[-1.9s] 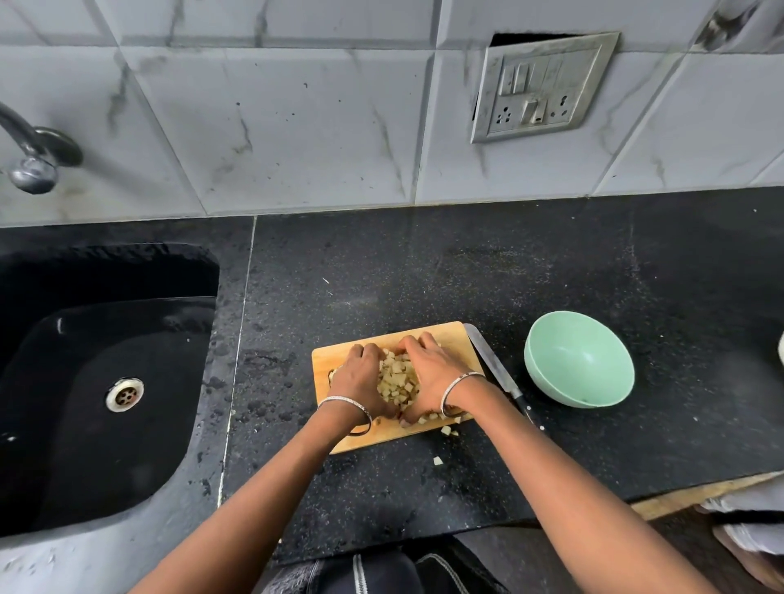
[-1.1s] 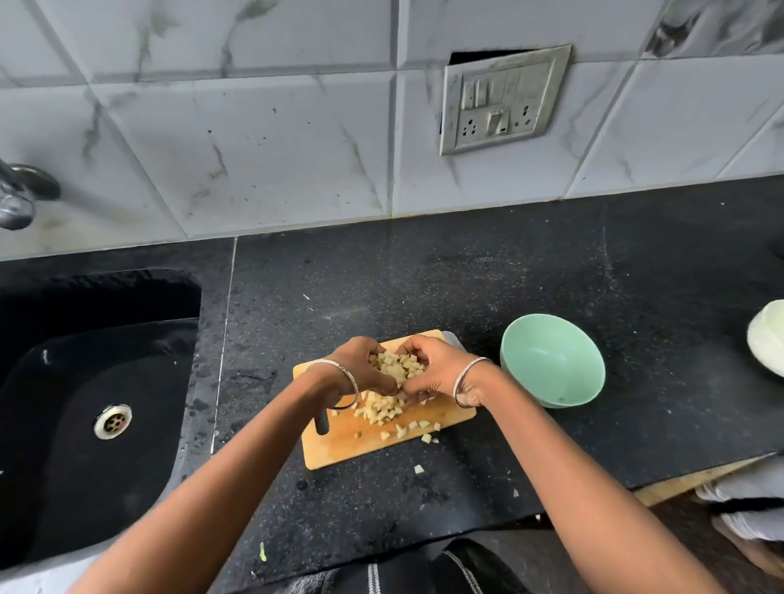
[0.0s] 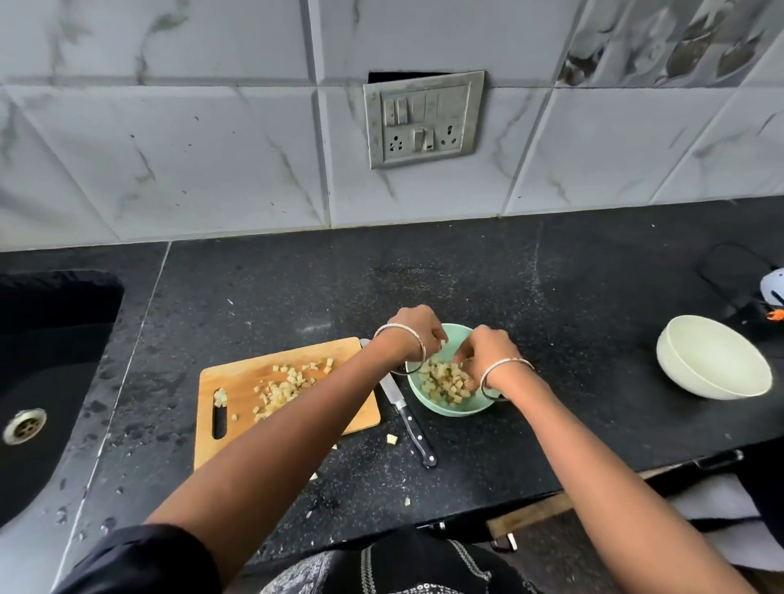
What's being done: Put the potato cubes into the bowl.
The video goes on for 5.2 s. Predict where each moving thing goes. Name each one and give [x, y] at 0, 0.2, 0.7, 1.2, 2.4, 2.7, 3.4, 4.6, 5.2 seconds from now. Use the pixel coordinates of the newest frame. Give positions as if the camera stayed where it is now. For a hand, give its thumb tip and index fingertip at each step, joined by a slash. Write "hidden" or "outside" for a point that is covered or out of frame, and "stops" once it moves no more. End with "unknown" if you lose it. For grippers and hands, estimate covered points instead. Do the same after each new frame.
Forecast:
handful of potato cubes: [282, 389] [282, 389] [282, 389] [282, 389] [282, 389] [282, 389] [282, 389] [299, 386] [276, 392]
left hand: [433, 342]/[446, 340] [435, 348]/[435, 342] [393, 328]/[418, 318] [251, 383]/[262, 362] [218, 397]/[210, 396] [213, 413]/[217, 392] [226, 400]/[223, 389] [218, 405]/[212, 399] [218, 421]/[212, 413]
right hand: [469, 362]/[457, 357] [460, 358]/[457, 351] [402, 420]/[394, 418] [362, 422]/[359, 413] [300, 410]/[296, 404] [307, 469]/[337, 434] [301, 422]/[298, 410] [237, 410]/[235, 400] [266, 378]/[275, 364]

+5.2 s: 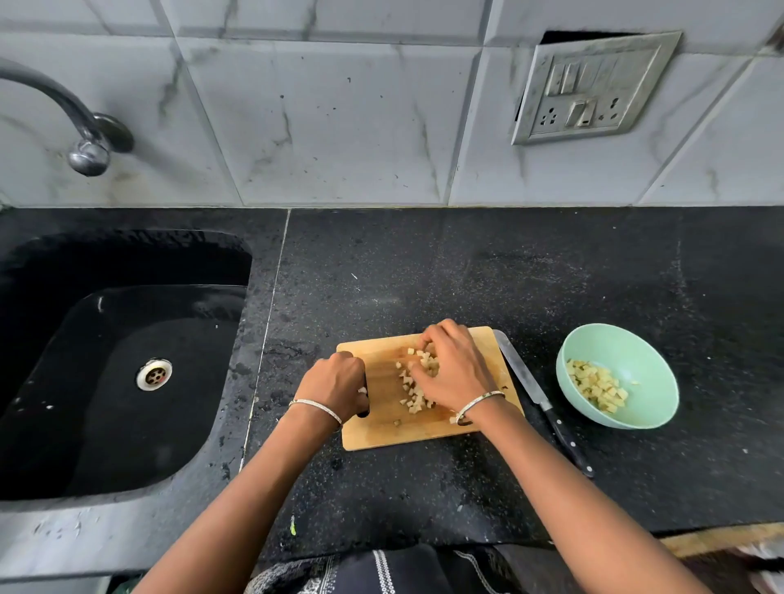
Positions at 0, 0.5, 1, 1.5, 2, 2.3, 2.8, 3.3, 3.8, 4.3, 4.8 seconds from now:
handful of potato cubes: [419, 377] [423, 391] [431, 388] [439, 387] [441, 379] [440, 374] [480, 337] [628, 347] [605, 387] stops
left hand: [358, 399]/[351, 389] [374, 375]/[365, 383] [415, 400]/[395, 355] [417, 425]/[406, 360] [440, 410]/[427, 353] [445, 400]/[428, 360] [474, 366]/[467, 341] [619, 370]/[610, 338] [618, 352]/[631, 352] [616, 355]/[612, 342] [440, 419]/[423, 357]
right hand: [411, 361]/[419, 347] [420, 379]/[420, 373] [447, 356]/[443, 345] [455, 424]/[479, 360] [442, 416]/[439, 354] [437, 402]/[436, 352] [475, 375]/[472, 344] [621, 388]/[613, 356] [640, 376]/[633, 365] [643, 350]/[636, 348] [533, 375]/[513, 366]

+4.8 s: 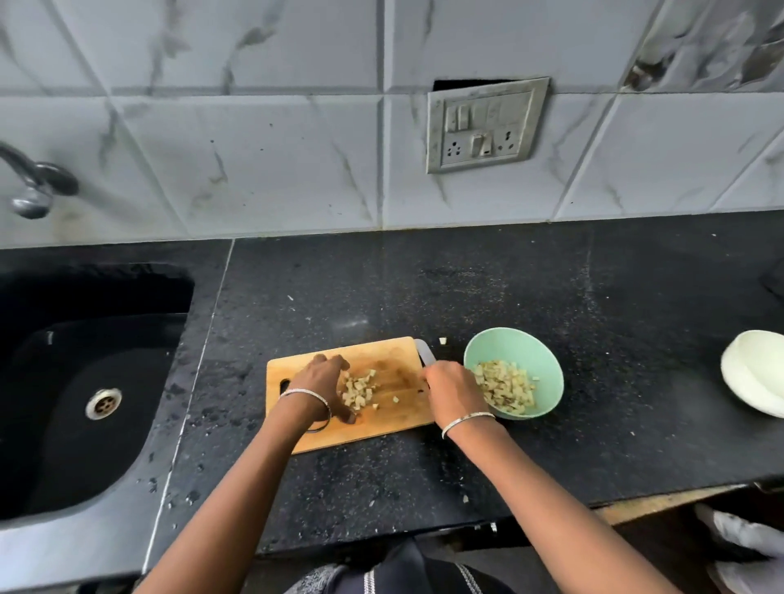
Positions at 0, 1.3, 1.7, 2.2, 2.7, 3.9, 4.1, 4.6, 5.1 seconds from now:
handful of potato cubes: [358, 391] [358, 391] [358, 391] [362, 386] [357, 387] [513, 373] [510, 383] hidden hidden
left hand: [356, 422]/[345, 367] [359, 414]/[347, 365] [361, 408]/[350, 370] [361, 411]/[352, 373] [356, 407]/[354, 385] [494, 353]/[520, 358] [496, 354]/[511, 350] [441, 344]/[450, 338] [306, 390]/[320, 382]
right hand: [439, 377]/[425, 370] [442, 333]/[440, 333] [387, 359]/[382, 359] [374, 408]/[375, 362] [359, 404]/[357, 380] [530, 379]/[515, 367] [532, 355]/[523, 352] [445, 408]/[432, 403] [348, 402]/[349, 370]

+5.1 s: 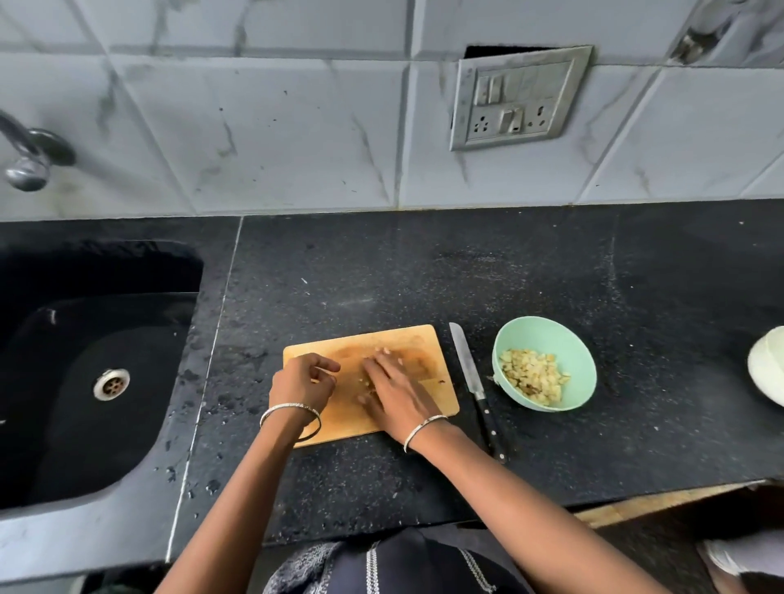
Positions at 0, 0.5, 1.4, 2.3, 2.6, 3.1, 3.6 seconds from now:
left hand: [325, 380]/[340, 373] [333, 394]/[335, 385] [356, 394]/[360, 386] [373, 378]/[370, 384] [373, 376]/[362, 378] [369, 377]/[357, 382] [517, 356]/[512, 357]
right hand: [367, 393]/[367, 359] [401, 432]/[373, 396] [462, 365]/[454, 370] [533, 382]/[537, 391] [511, 385]/[510, 380] [498, 415]/[491, 405] [549, 383]/[531, 374]

